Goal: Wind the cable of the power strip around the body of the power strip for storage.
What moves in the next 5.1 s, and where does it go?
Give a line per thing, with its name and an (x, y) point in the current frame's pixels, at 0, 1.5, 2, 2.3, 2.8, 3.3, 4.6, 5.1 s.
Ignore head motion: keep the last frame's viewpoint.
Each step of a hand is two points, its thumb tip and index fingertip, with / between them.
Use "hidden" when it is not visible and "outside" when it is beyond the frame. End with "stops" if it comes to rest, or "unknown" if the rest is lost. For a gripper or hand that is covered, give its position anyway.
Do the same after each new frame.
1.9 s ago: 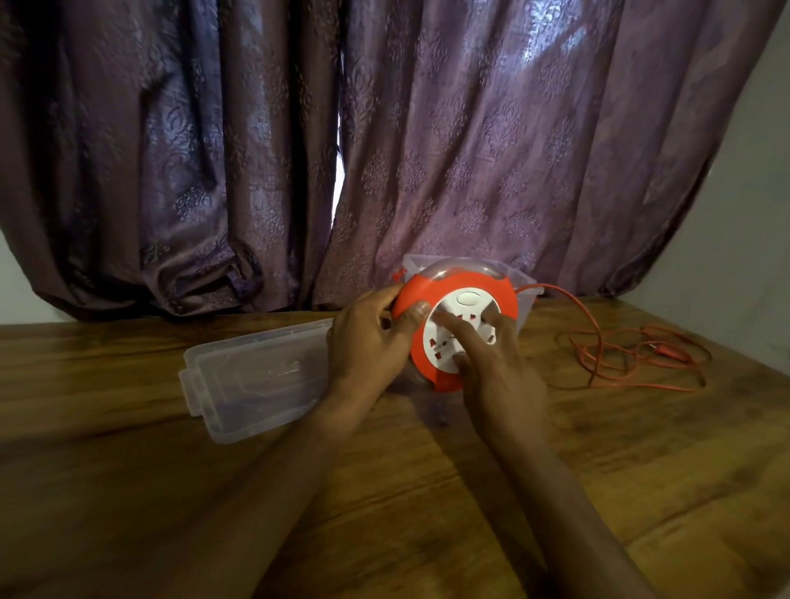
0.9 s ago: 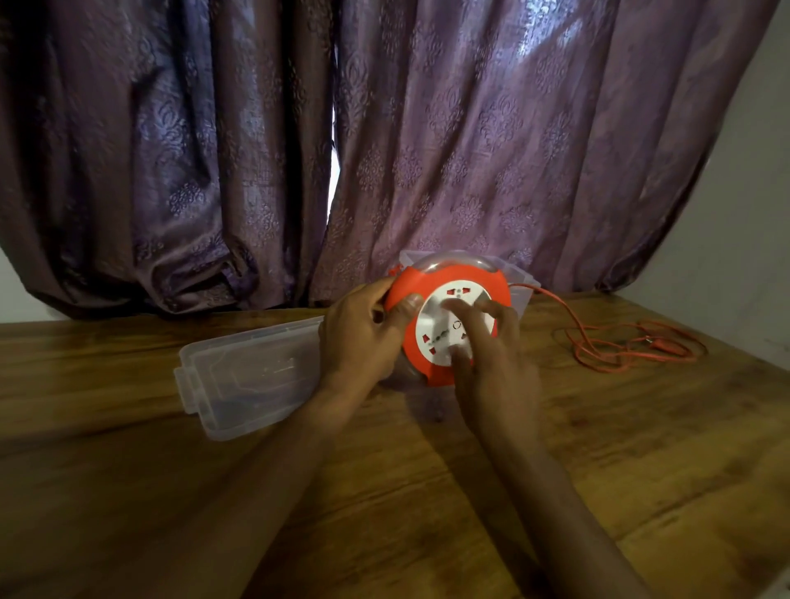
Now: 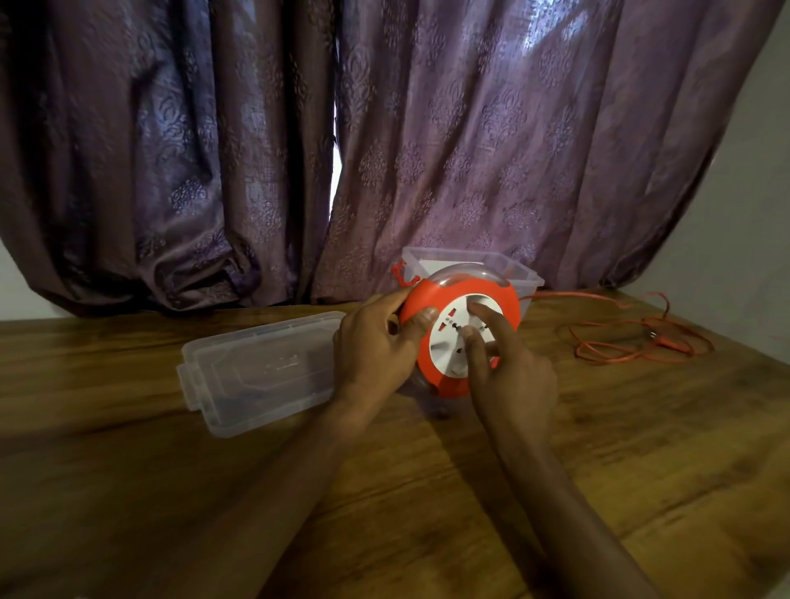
orange and white power strip reel with cable: (459, 331) (469, 324) (451, 317) stops
left hand: (437, 303)/(422, 287) (442, 299)/(428, 275) (421, 287)/(411, 276) (423, 291)/(410, 272) (431, 292)/(419, 276) (428, 292)/(417, 282) (429, 291)/(416, 274) (428, 287)/(410, 262)
right hand: (466, 328)/(472, 300) (456, 326)/(492, 301) (461, 340)/(450, 292) (456, 364)/(432, 304) (444, 336)/(467, 291) (466, 333)/(494, 293) (472, 327)/(488, 295) (459, 353)/(439, 296)

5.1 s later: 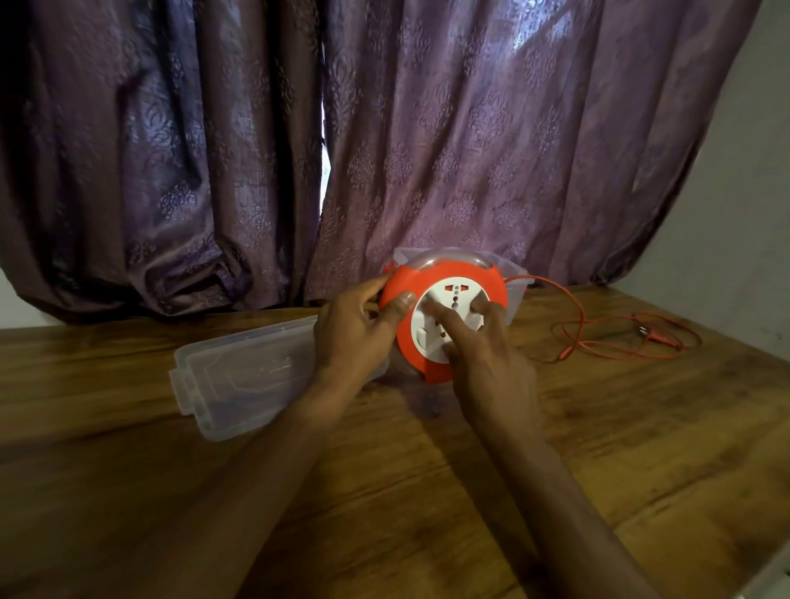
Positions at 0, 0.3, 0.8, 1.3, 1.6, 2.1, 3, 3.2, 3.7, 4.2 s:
orange and white power strip reel with cable: (446, 316) (454, 320) (454, 324) (439, 312) (446, 313) (450, 316) (462, 328) (452, 325) (444, 320) (456, 327)
left hand: (417, 287)/(399, 262) (423, 293)/(412, 275) (424, 296)/(412, 278) (410, 282)/(398, 268) (414, 284)/(404, 266) (424, 286)/(409, 268) (439, 307)/(422, 288) (424, 300)/(412, 287) (420, 292)/(405, 281) (428, 303)/(415, 285)
right hand: (450, 351)/(429, 295) (434, 333)/(463, 289) (452, 325)/(483, 307) (460, 365)/(418, 299) (455, 352)/(429, 291) (441, 345)/(445, 291) (464, 320)/(487, 316) (463, 323)/(482, 307) (451, 357)/(429, 299) (437, 331)/(474, 297)

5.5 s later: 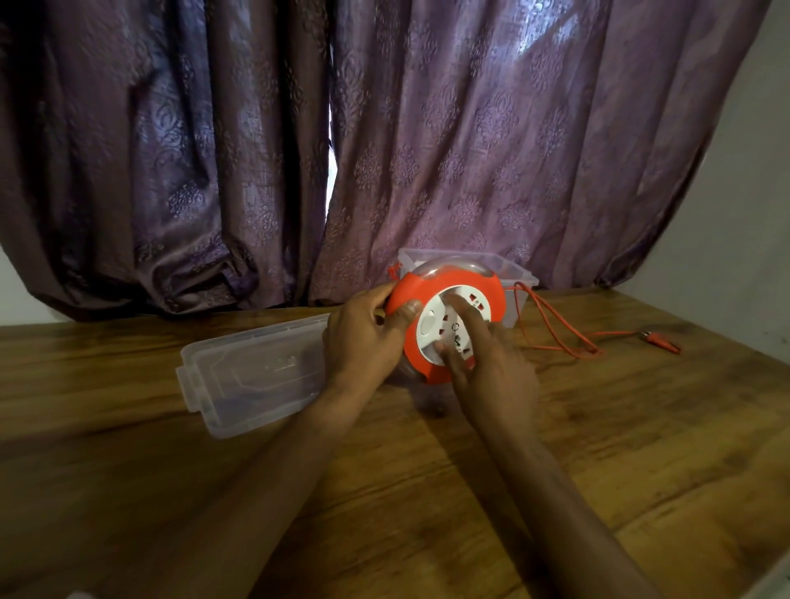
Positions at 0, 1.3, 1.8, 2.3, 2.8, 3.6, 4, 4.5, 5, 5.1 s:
orange and white power strip reel with cable: (447, 321) (444, 324) (427, 316) (409, 304) (409, 300) (406, 293) (404, 294) (408, 292) stops
left hand: (418, 295)/(406, 279) (416, 297)/(404, 284) (398, 290)/(384, 276) (376, 281)/(364, 273) (375, 281)/(364, 272) (371, 275)/(359, 265) (367, 276)/(357, 268) (372, 273)/(360, 264) (381, 275)/(365, 263) (379, 276)/(365, 263)
right hand: (437, 341)/(450, 293) (530, 287)/(532, 292) (644, 300)/(655, 305) (676, 350)/(679, 350) (627, 347)/(685, 360) (617, 344)/(610, 342) (671, 351)/(656, 332) (613, 371)/(606, 362) (583, 366)/(603, 369) (583, 361)/(599, 363)

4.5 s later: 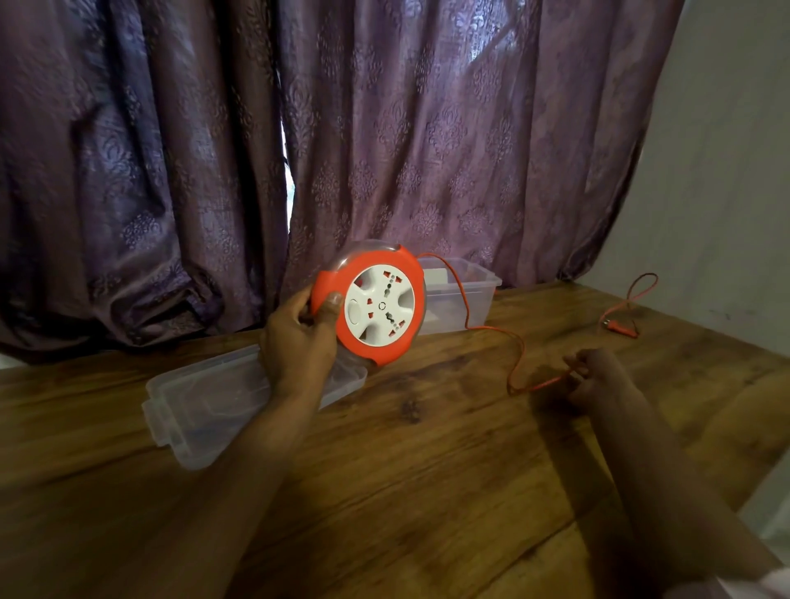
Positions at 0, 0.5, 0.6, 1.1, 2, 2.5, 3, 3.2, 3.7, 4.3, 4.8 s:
orange and white power strip reel with cable: (373, 304) (378, 306) (378, 306) (388, 310) (406, 319) (402, 313) (396, 312) (399, 314) (413, 321) (397, 313) (404, 316)
left hand: (334, 288)/(323, 280) (343, 290)/(328, 279) (342, 291)/(329, 279) (350, 294)/(344, 284) (376, 301)/(365, 286) (371, 300)/(352, 279) (364, 296)/(349, 279) (367, 299)/(354, 281) (387, 304)/(371, 287) (365, 298)/(354, 284) (375, 298)/(360, 282)
right hand: (575, 360)/(568, 353) (549, 358)/(566, 359) (547, 354)/(562, 354) (400, 326)/(402, 288) (389, 329)/(422, 288) (413, 318)/(433, 290) (411, 349)/(383, 298) (406, 346)/(389, 294) (405, 322)/(435, 298) (406, 349)/(387, 299) (405, 341)/(401, 292)

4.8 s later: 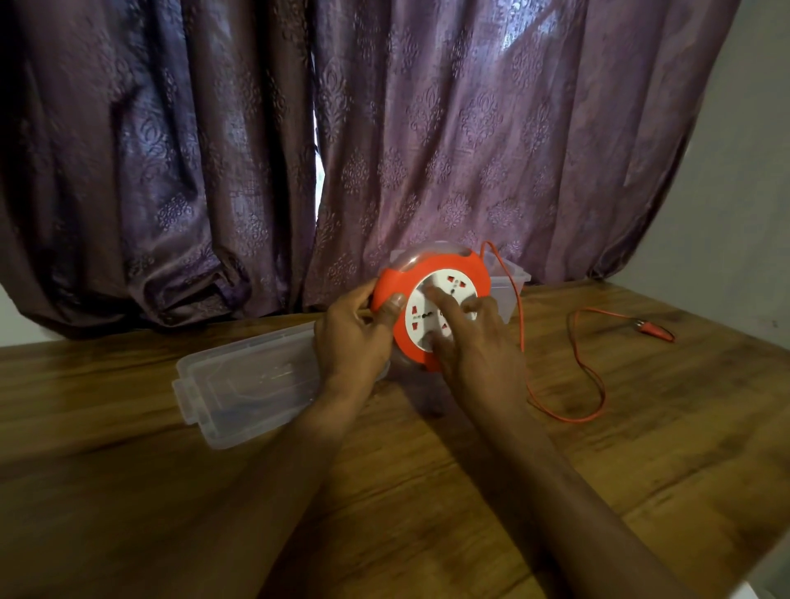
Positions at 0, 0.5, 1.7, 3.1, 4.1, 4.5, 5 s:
right hand: (431, 333)/(430, 283) (435, 317)/(456, 284) (436, 334)/(432, 285) (455, 353)/(409, 303) (460, 316)/(455, 277) (449, 352)/(408, 326) (435, 347)/(412, 301)

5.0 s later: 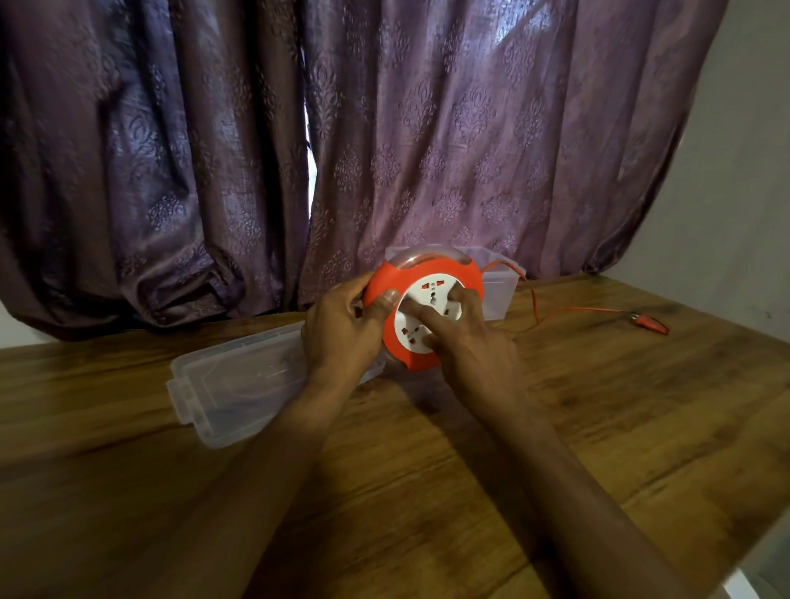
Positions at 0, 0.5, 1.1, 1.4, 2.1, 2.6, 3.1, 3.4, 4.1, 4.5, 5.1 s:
left hand: (398, 283)/(381, 266) (404, 284)/(384, 266) (383, 283)/(369, 269) (395, 288)/(382, 275) (410, 296)/(395, 280) (392, 282)/(376, 269) (403, 284)/(384, 264) (407, 290)/(391, 271) (387, 278)/(370, 263) (390, 280)/(377, 266) (405, 288)/(382, 265)
right hand: (430, 343)/(406, 297) (417, 327)/(430, 282) (417, 330)/(426, 276) (409, 334)/(426, 281) (438, 313)/(459, 304) (441, 351)/(403, 294) (422, 336)/(428, 281) (420, 322)/(450, 279) (443, 345)/(399, 302) (444, 348)/(400, 303) (419, 331)/(433, 283)

